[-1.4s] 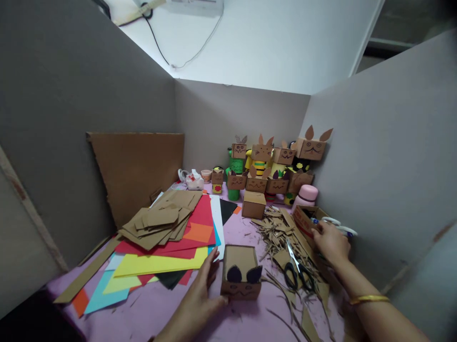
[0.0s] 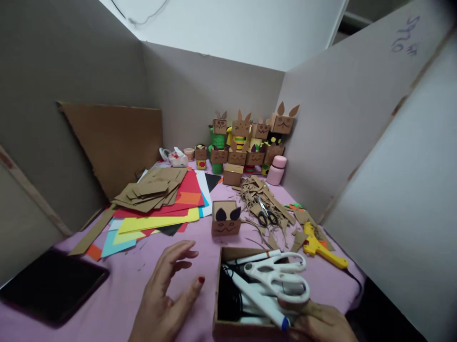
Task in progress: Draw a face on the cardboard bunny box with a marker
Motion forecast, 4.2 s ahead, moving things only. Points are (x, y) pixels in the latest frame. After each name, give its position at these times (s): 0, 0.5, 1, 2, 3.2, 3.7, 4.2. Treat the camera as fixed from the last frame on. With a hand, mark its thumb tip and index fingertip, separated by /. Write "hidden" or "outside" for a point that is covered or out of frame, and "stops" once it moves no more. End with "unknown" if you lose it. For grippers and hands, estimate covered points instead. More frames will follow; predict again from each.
open cardboard box of markers: hidden (258, 286) (261, 281) (259, 278) (273, 275) stops
bunch of white scissors and markers: hidden (281, 283) (284, 283) (282, 282) (263, 252) (258, 251) (258, 250)
left hand: (195, 273)/(194, 246) (261, 304)/(286, 272) (270, 303)/(292, 266) (265, 292)/(285, 266) (269, 255)/(279, 237) (265, 258)/(270, 238) (269, 262)/(275, 230)

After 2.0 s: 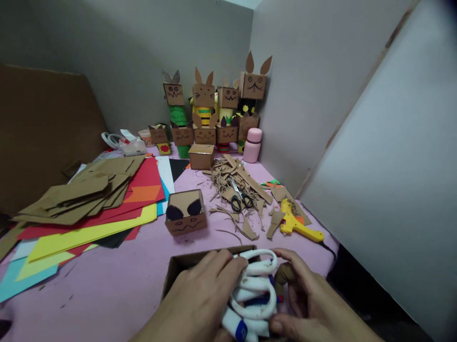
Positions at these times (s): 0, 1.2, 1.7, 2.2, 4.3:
open cardboard box of markers: (218, 296) (235, 290) stops
bunch of white scissors and markers: (250, 290) (223, 262) (216, 260) (215, 261) hidden
left hand: (225, 316)/(252, 272) (228, 268)/(240, 242) (223, 274)/(232, 242) (226, 280)/(234, 234) unknown
right hand: (269, 324)/(263, 260) (268, 270)/(250, 269) (245, 236)/(244, 237) (235, 246)/(231, 239) (224, 263)/(230, 270)

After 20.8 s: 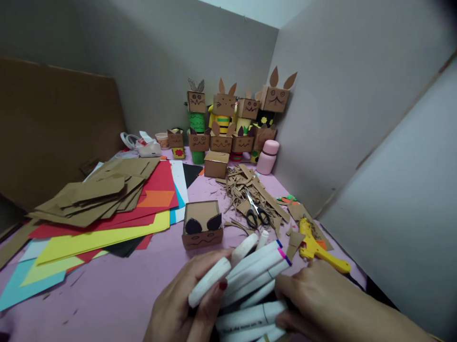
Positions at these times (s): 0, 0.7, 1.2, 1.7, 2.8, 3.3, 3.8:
bunch of white scissors and markers: (236, 271) (234, 272) (232, 272) (231, 273) (233, 273) (226, 272) (226, 274)
white marker with dark blue ends: (251, 316) (258, 265) (259, 280) (260, 296) (257, 315) (265, 265) (252, 261)
right hand: (288, 315)/(290, 312) (286, 244)/(285, 250) (292, 258)/(285, 253) (295, 293)/(293, 301) (292, 317)/(292, 324) (296, 258)/(292, 265) (277, 325)/(285, 330)

